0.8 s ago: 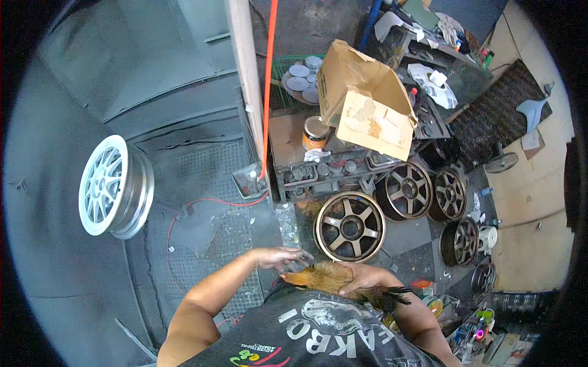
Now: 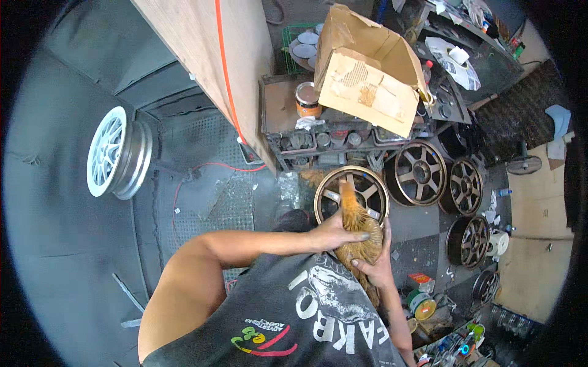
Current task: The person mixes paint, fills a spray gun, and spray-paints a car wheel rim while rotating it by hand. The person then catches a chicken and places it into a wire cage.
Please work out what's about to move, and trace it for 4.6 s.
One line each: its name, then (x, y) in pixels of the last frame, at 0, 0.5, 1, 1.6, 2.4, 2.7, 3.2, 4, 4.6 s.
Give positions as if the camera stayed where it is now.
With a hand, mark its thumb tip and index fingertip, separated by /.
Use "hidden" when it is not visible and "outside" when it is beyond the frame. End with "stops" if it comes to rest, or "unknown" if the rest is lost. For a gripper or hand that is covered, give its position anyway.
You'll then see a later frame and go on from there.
brown chicken: (360, 239) (405, 204) hidden hidden hidden hidden (288, 100) (271, 74) (292, 64)
green wire cage: (303, 50) (303, 50) (303, 50) (303, 50) (316, 42) (316, 42) (315, 40) (314, 36) (313, 34)
left hand: (367, 236)/(366, 213) (420, 191)/(417, 162) (331, 7)/(341, 1) (299, 65)/(294, 73) (290, 58)/(289, 63) (292, 55)/(292, 59) (294, 52)/(295, 57) (298, 51)/(301, 55) (300, 48)/(303, 52)
right hand: (354, 260)/(385, 220) (404, 219)/(409, 197) unknown

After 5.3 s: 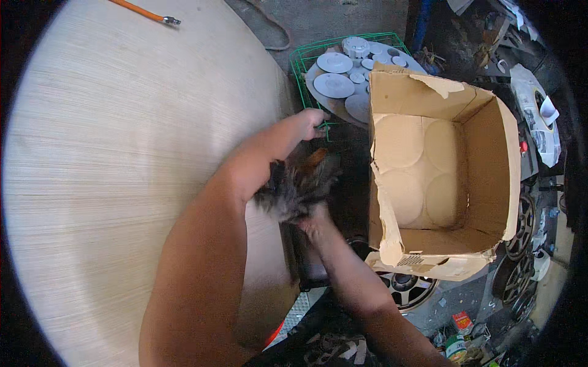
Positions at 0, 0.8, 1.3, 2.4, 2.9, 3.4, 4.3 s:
brown chicken: (301, 182) (325, 150) (340, 141) hidden hidden hidden hidden
open cardboard box: (439, 170) (439, 170) (439, 170) (457, 125) (491, 171) (483, 261) (457, 300)
left hand: (329, 114)/(331, 116) (325, 122)/(324, 123) (337, 112)/(339, 110) (420, 152)/(428, 111) (453, 153)/(453, 121) (450, 254)/(462, 235) outside/(332, 365)
right hand: (308, 177)/(295, 175) (341, 150)/(329, 141) (346, 133)/(337, 125) (329, 257)/(328, 236) (395, 316)/(397, 305) (410, 352)/(413, 346) (377, 362)/(384, 354)

